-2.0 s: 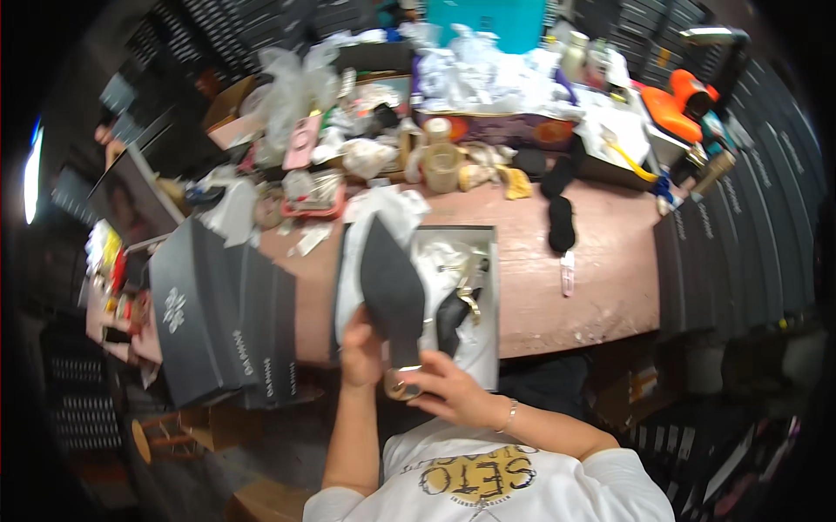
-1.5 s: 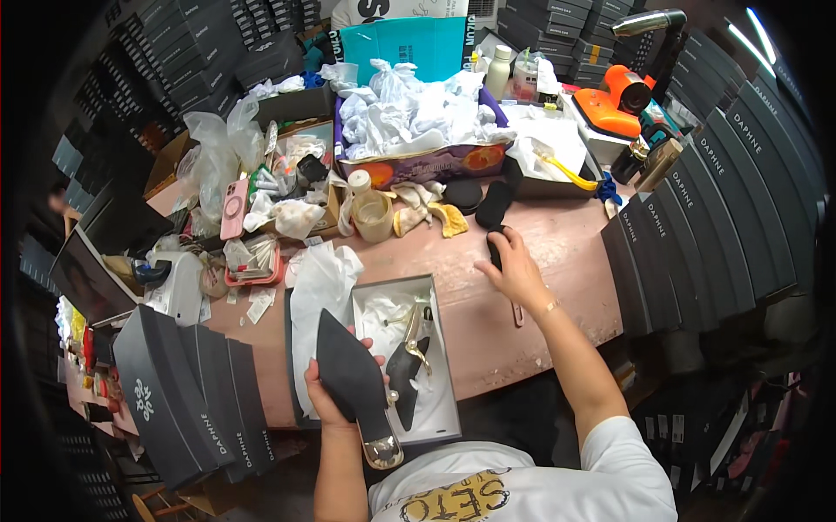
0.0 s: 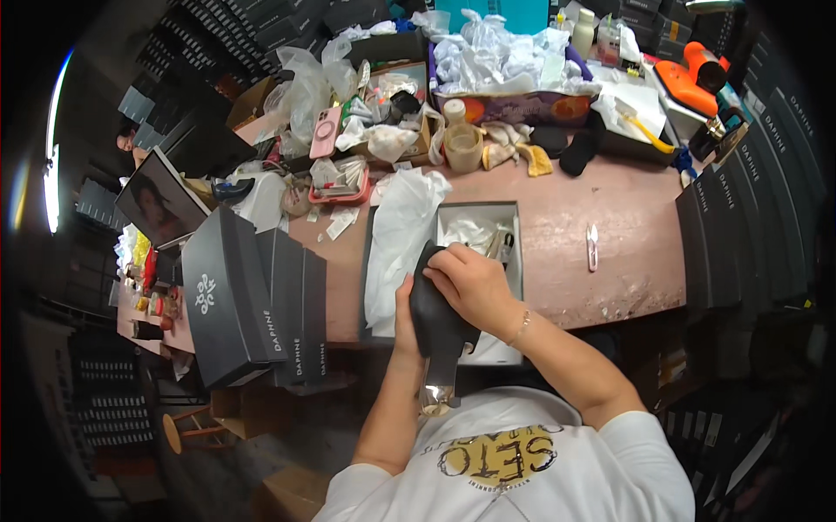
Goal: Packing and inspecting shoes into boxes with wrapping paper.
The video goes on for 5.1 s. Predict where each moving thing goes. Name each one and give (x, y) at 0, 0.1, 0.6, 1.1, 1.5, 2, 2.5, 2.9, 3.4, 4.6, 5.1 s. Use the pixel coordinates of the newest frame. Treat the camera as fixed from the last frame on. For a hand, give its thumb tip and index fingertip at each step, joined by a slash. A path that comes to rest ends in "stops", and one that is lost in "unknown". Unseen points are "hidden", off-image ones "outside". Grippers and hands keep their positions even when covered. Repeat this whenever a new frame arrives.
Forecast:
black pointed shoe with gold heel: (438, 333) (414, 312) (370, 307) (388, 262) stops
black pointed shoe with gold heel: (496, 251) (496, 251) (496, 251) (496, 251) (432, 281) (441, 307) (430, 313) (434, 331) (430, 312) (545, 267) (518, 311)
black cleaning sock: (431, 257) (433, 267) (446, 324) (512, 307) (550, 292) (449, 258) (432, 368) (569, 180) (567, 192) stops
white shoe wrapping bag: (468, 235) (468, 235) (468, 235) (468, 235) (468, 235) (468, 235) (468, 235) (468, 235) (468, 235) (481, 143) (493, 230)
left hand: (398, 277)/(440, 275) (381, 271)/(427, 273) (345, 266)/(375, 254) (428, 260)/(414, 231) (420, 261)/(424, 245) (444, 295)/(449, 270) (430, 303)/(453, 294) (442, 322)/(467, 310) (382, 308)/(425, 280) (432, 220)/(416, 225) (464, 271)/(477, 241)
right hand: (430, 318)/(431, 313) (429, 345)/(423, 338) (454, 338)/(444, 311) (519, 319)/(513, 299) (560, 300)/(554, 284) (446, 299)/(453, 291) (439, 359)/(440, 352) (542, 249)/(549, 199) (501, 367)/(503, 313) (608, 309)/(540, 289) (552, 295)/(515, 303)

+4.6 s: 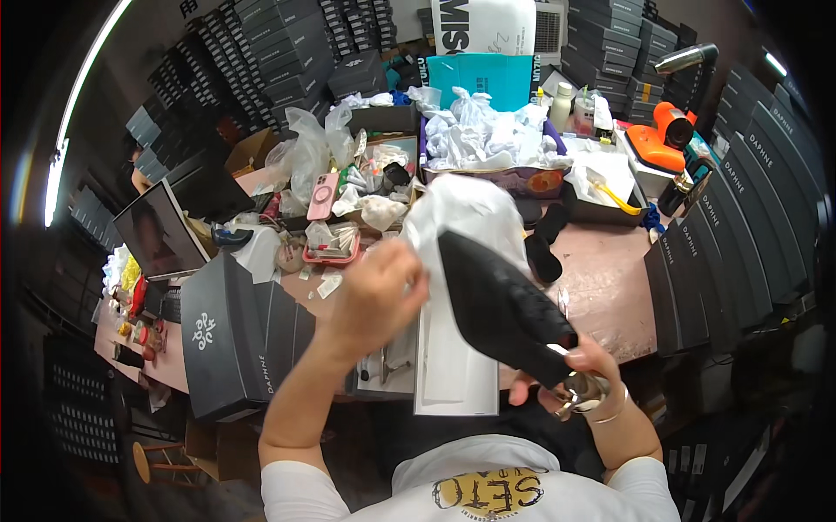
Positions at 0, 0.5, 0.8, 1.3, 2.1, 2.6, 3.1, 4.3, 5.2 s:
black pointed shoe with gold heel: (375, 365) (375, 365) (375, 365) (375, 365) (356, 308) (508, 339) (474, 370) (461, 360) hidden
black pointed shoe with gold heel: (512, 317) (493, 360) (516, 362) hidden hidden hidden hidden hidden hidden
white shoe wrapping bag: (464, 219) (472, 291) (478, 290) (540, 319) (562, 317) stops
white shoe wrapping bag: (404, 342) (404, 342) (404, 342) (404, 342) (404, 342) (383, 302) (394, 277) (448, 295) (489, 307)
left hand: (421, 281)/(408, 284) (445, 327)/(458, 301) (473, 348)/(489, 320) (535, 419)/(567, 398) (381, 334)/(372, 311) (405, 254)/(409, 248) (383, 329)/(379, 324) (433, 352)/(448, 315) (546, 429)/(563, 400)
right hand: (567, 349)/(511, 338) (525, 347)/(491, 354) (534, 346)/(503, 344) (531, 327)/(532, 311) (496, 372)/(490, 332) (521, 394)/(506, 374) (524, 411)/(497, 361) (502, 355)/(479, 332) (478, 326)/(469, 310)

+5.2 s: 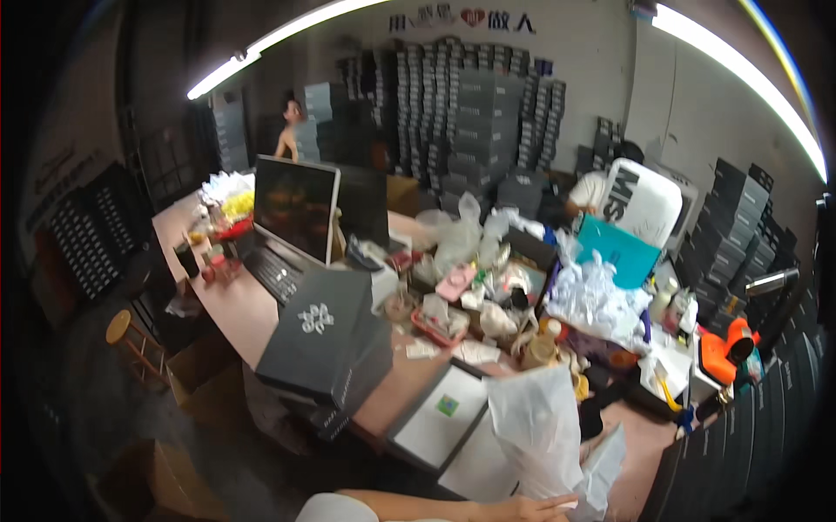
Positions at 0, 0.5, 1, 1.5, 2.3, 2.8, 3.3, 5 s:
white shoe wrapping bag: (601, 472) (601, 472) (601, 472) (601, 472) (601, 472) (602, 474) (576, 433) (578, 451)
white shoe wrapping bag: (538, 428) (522, 433) (449, 403) (568, 477) (473, 457) (489, 479) (489, 479) hidden
gray shoebox base: (486, 459) (486, 459) (486, 459) (481, 449) (497, 444) stops
white tissue paper sheet: (472, 451) (472, 451) (472, 451) (472, 451) (522, 410) (493, 439) (506, 438) (497, 431)
left hand: outside/(553, 516) (478, 446)/(479, 432) (449, 413)/(441, 395) (439, 506)/(438, 499) (488, 402)/(508, 391) (504, 462)/(505, 457) (537, 450)/(553, 459) (492, 474)/(506, 467)
right hand: (520, 439)/(516, 426) (502, 429)/(503, 412) (475, 499)/(461, 481) (577, 478)/(574, 467) (475, 485)/(486, 459) (621, 477)/(631, 460) outside (586, 467)/(599, 437)

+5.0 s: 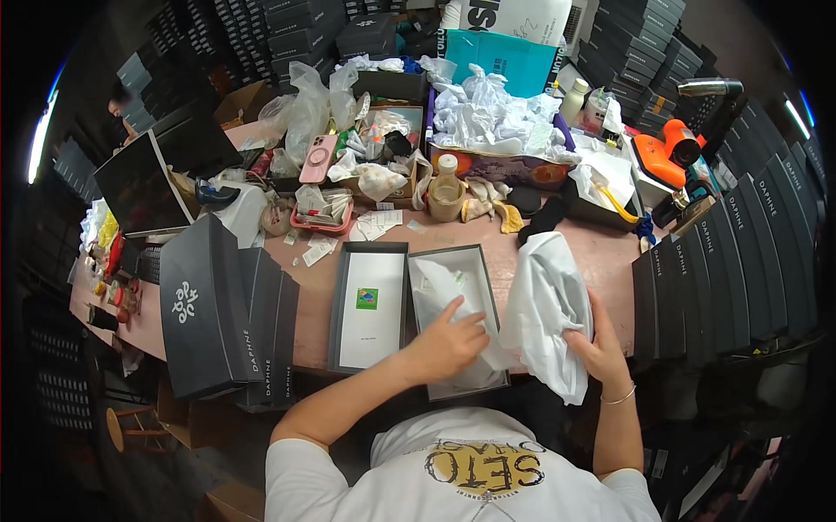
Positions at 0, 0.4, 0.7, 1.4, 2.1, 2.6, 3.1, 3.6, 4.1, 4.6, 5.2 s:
white shoe wrapping bag: (551, 313) (444, 298) (456, 311) hidden hidden hidden hidden hidden hidden hidden hidden
gray shoebox base: (457, 320) (457, 320) (456, 321) (439, 321) (689, 204) (808, 228) (807, 221) (807, 221) (807, 221) hidden hidden
gray shoebox lid: (368, 308) (368, 308) (370, 306) (440, 312) (645, 131) hidden hidden hidden hidden hidden hidden
gray shoebox base: (243, 307) (243, 307) (243, 307) hidden hidden hidden hidden (512, 355) (476, 332) stops
gray shoebox lid: (195, 305) (195, 305) (195, 305) hidden hidden hidden hidden (529, 398) (436, 325) (374, 347) (374, 347)
left hand: (464, 358)/(476, 345) (461, 369)/(470, 356) (395, 350)/(386, 345) (408, 335)/(402, 321) (622, 174)/(655, 184) (629, 383)/(708, 271) unknown
right hand: (568, 332)/(573, 288) (465, 310)/(457, 282) (461, 346)/(459, 323) (471, 332)/(477, 328) (662, 332)/(671, 330) unknown

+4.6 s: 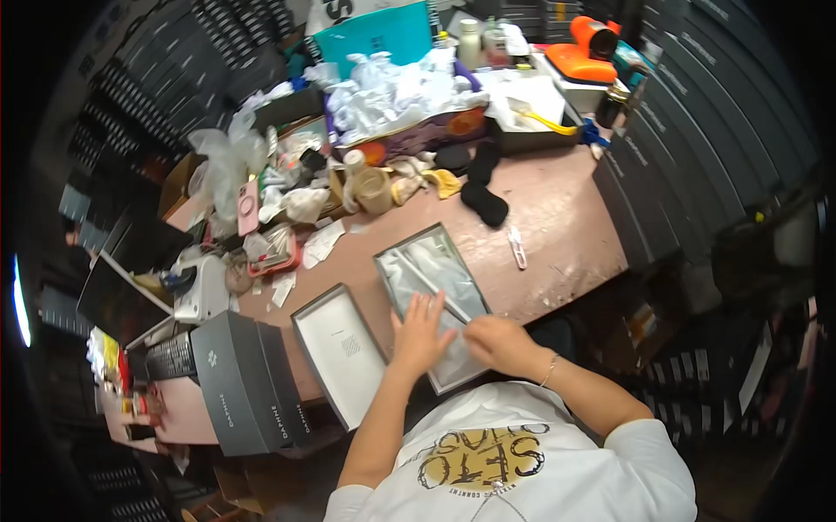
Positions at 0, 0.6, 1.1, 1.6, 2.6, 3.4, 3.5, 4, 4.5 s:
black pointed high-heel shoe with gold strap: hidden hidden hidden hidden (407, 301) (449, 264) (454, 260) (440, 332) (396, 353)
white shoe wrapping bag: (441, 281) (455, 303) (398, 293) (393, 323) (345, 321) (374, 289) (282, 330) (333, 294) (333, 294)
left hand: (447, 331)/(435, 298) (443, 331)/(441, 310) (419, 352)/(443, 321) (403, 326)/(389, 301) (339, 327)/(336, 309) (263, 321)/(269, 305) (199, 356)/(213, 339) (394, 325)/(401, 317) (398, 357)/(420, 347)
right hand: (471, 346)/(470, 339) (452, 283)/(439, 267) (431, 276)/(418, 264) (394, 293)/(392, 283) (439, 307)/(433, 286) (495, 255)/(485, 233) (491, 255)/(486, 237) (448, 307)/(438, 286) (432, 411)/(424, 395)

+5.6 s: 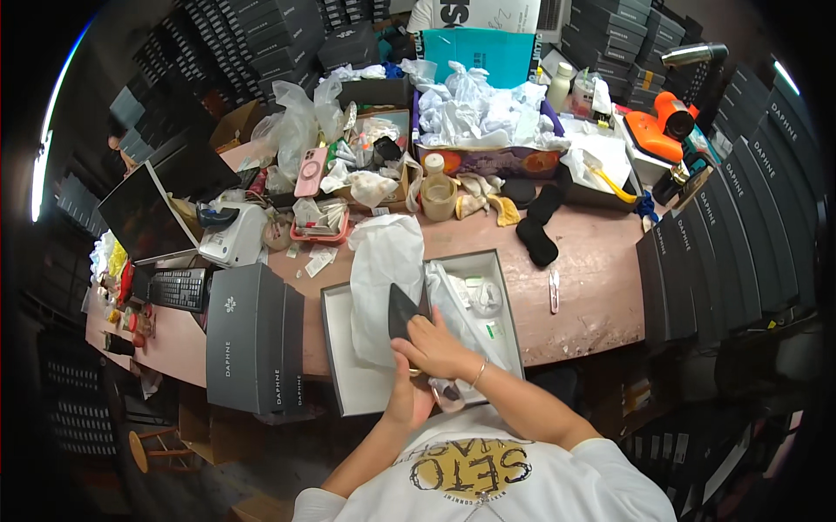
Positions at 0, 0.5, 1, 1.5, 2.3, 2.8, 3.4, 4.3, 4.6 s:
black pointed high-heel shoe with gold strap: (415, 337) (409, 358) (436, 369) (419, 369) (426, 382) (435, 374) (431, 357) (432, 344) (365, 307)
left hand: (395, 351)/(432, 334) (391, 319)/(391, 308) (413, 320)/(420, 304) (398, 329)/(408, 325) (404, 338)/(420, 328) (424, 343)/(427, 329) (426, 368)/(435, 363) (437, 375)/(423, 338) (368, 318)/(347, 300)
right hand: (400, 351)/(413, 337) (395, 376)/(404, 362) (457, 386)/(444, 372) (397, 378)/(419, 357) (423, 414)/(437, 385) (424, 392)/(432, 359) (485, 295)/(481, 277) (436, 347)/(442, 313) (457, 367)/(467, 324)

